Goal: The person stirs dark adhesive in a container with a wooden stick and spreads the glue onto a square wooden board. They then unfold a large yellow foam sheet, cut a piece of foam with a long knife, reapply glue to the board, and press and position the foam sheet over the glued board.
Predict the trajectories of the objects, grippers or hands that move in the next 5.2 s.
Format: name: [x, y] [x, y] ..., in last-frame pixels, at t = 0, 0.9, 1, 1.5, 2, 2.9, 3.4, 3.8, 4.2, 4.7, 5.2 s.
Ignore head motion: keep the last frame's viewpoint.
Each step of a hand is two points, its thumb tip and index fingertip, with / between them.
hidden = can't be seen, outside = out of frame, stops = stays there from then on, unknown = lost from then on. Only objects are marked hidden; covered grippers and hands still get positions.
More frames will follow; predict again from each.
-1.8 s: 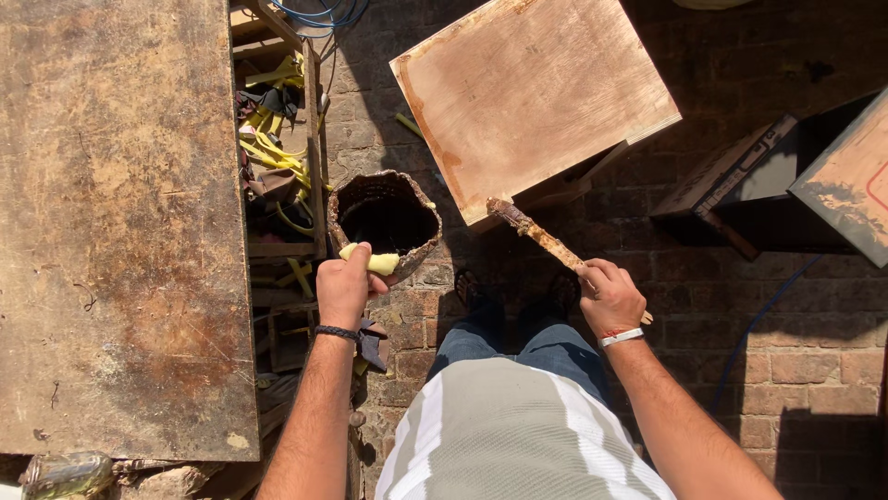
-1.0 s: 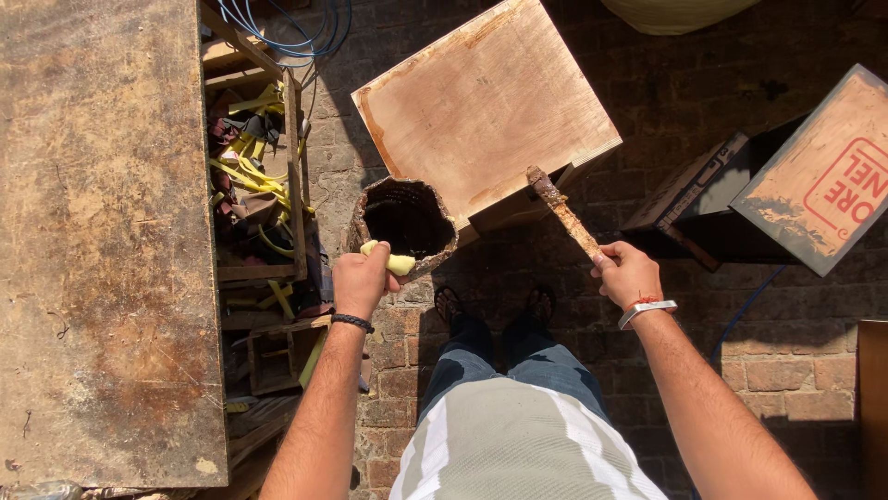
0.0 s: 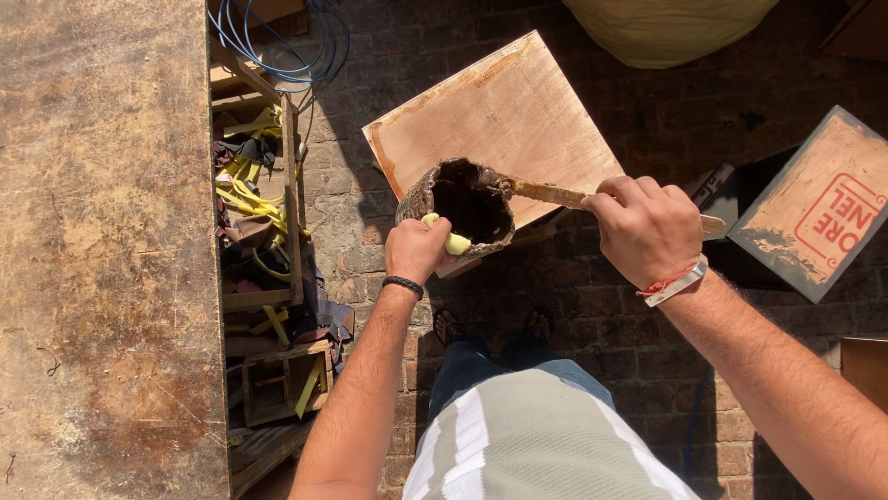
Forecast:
crusty glue container: [458, 210] [460, 207] [457, 207] [472, 233] [497, 236] [471, 211] [454, 213] [392, 223] [359, 248] [398, 244] [398, 246]
wooden glue stick: [583, 201] [600, 227] [599, 232] [658, 204] [656, 190] [625, 125] [608, 143] [522, 80] [505, 209] [557, 226] [508, 150]
left hand: [442, 223]/[447, 250] [447, 216]/[451, 244] [441, 218]/[447, 246] [450, 244]/[460, 275] [473, 247]/[482, 279] [452, 227]/[465, 263] [433, 227]/[445, 263] [372, 243]/[390, 279] [338, 265]/[359, 298] [376, 263]/[391, 297] [377, 263]/[394, 296]
right hand: [591, 200]/[603, 206] [646, 264]/[642, 258] [643, 263]/[640, 258] [680, 243]/[684, 239] [691, 226]/[692, 223] [657, 154]/[657, 158] [641, 171]/[646, 168] [545, 102]/[549, 101] [524, 212]/[532, 208] [581, 236]/[586, 236] [531, 164]/[533, 169]

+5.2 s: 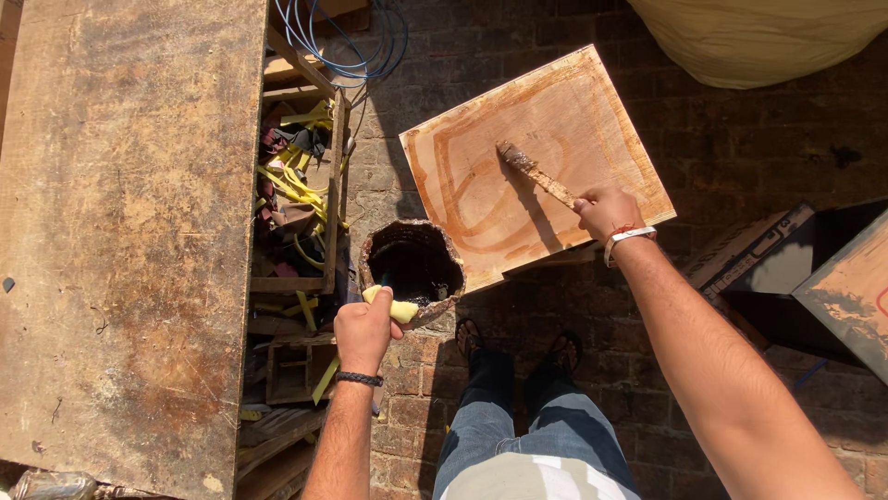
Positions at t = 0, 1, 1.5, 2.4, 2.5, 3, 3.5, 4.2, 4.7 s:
crusty glue container: [411, 272] [441, 251] [419, 262] [404, 275] [412, 280] [454, 294] [459, 289] [444, 307] [403, 319]
wooden glue stick: [544, 181] [638, 253] [602, 121] [573, 280] [532, 299] [585, 290] [684, 271] [717, 260] [550, 295]
left hand: [387, 288]/[400, 324] [415, 264]/[425, 302] [396, 279]/[410, 317] [382, 294]/[399, 329] [391, 297]/[408, 332] [429, 307]/[441, 345] [434, 303]/[446, 340] [421, 321]/[436, 353] [383, 337]/[402, 369]
right hand: [568, 199]/[570, 203] [665, 294]/[666, 288] [617, 147]/[615, 153] [603, 317]/[603, 306] [572, 331]/[570, 325] [625, 329]/[624, 320] [729, 317]/[729, 307] [742, 315]/[742, 306] [591, 344]/[591, 333]

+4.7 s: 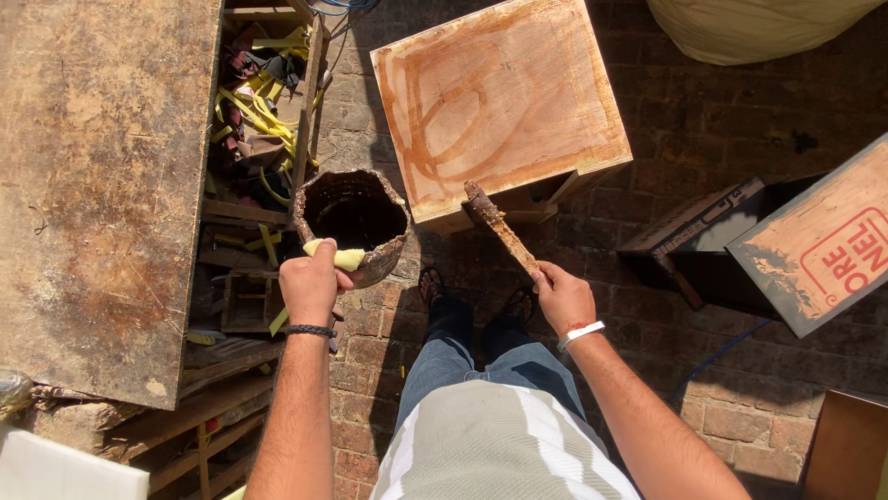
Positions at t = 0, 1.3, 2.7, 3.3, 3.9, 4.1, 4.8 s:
crusty glue container: [351, 226] [326, 229] [363, 174] [339, 188] [69, 248] [26, 275] [15, 279]
wooden glue stick: [505, 233] [489, 228] [644, 218] [449, 167] [38, 211] stops
left hand: [330, 242]/[346, 274] [302, 242]/[320, 259] [336, 183]/[343, 223] [316, 209]/[335, 244] [55, 269]/[92, 281] outside/[34, 290] [120, 444]/[101, 457]
right hand: [534, 274]/[536, 265] [497, 238]/[494, 232] [640, 259]/[653, 252] [418, 162]/[420, 155] [119, 257]/[107, 247] [139, 260]/[135, 249] [196, 344]/[198, 338]

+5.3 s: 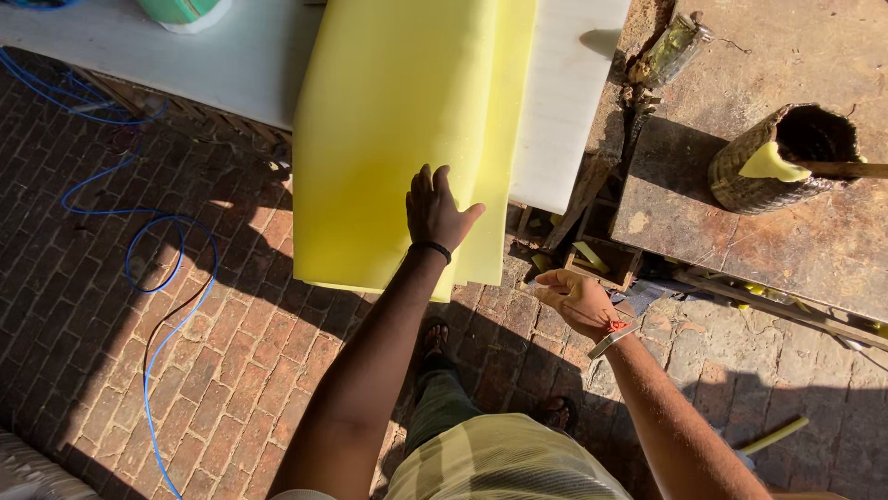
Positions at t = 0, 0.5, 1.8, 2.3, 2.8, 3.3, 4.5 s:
large yellow foam sheet: [409, 139] [423, 127] [524, 114] [477, 80] [444, 138] [445, 136] [465, 150]
left hand: [479, 209]/[444, 166] [350, 164]/[361, 130] [321, 121]/[309, 95] [214, 97]/[204, 65] [228, 120]/[239, 89] [304, 131]/[308, 103] [360, 154]/[352, 130]
right hand: [537, 290]/[541, 279] [489, 208]/[526, 205] unknown

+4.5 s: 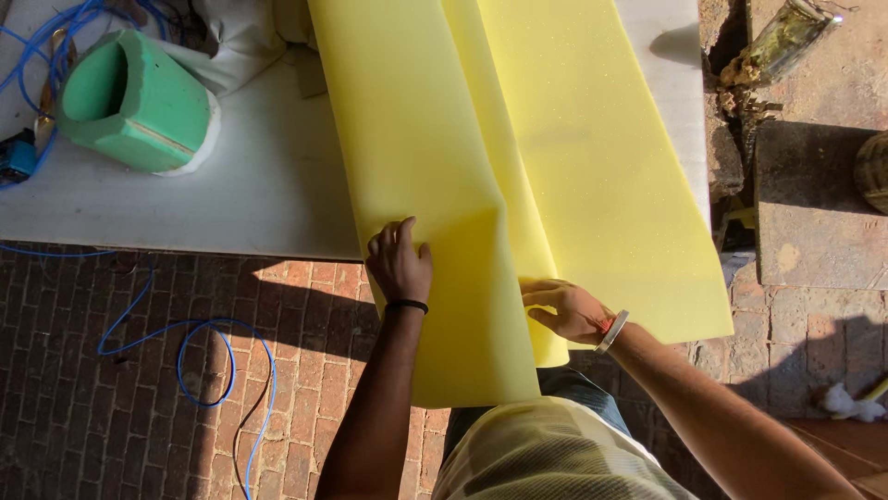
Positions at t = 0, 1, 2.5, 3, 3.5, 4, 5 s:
large yellow foam sheet: [520, 187] [574, 247] outside outside outside outside outside
left hand: [427, 249]/[409, 224] [481, 265]/[428, 232] outside outside outside outside outside
right hand: [535, 312]/[525, 302] [741, 369]/[757, 331] outside outside outside outside outside

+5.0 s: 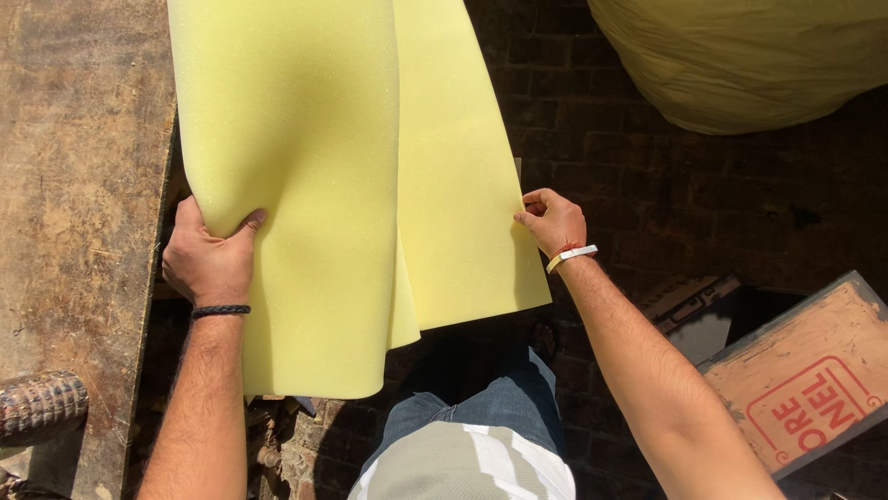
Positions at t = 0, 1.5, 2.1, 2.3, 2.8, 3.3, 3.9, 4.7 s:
large yellow foam sheet: [354, 187] [354, 257] [338, 272] [299, 260] [301, 283] [345, 280] [345, 275] [371, 241]
left hand: [261, 214]/[217, 200] [243, 207]/[216, 200] [218, 248]/[244, 236] [247, 294]/[265, 276] [311, 339]/[312, 334] [320, 335]/[321, 338] [323, 338]/[336, 342] [362, 217]/[348, 182]
right hand: [517, 217]/[526, 204] [467, 320]/[467, 289] [402, 337]/[403, 311] [390, 337]/[399, 304] [397, 332]/[403, 300] [378, 300]/[387, 265] [343, 348]/[339, 311] [351, 322]/[361, 281]

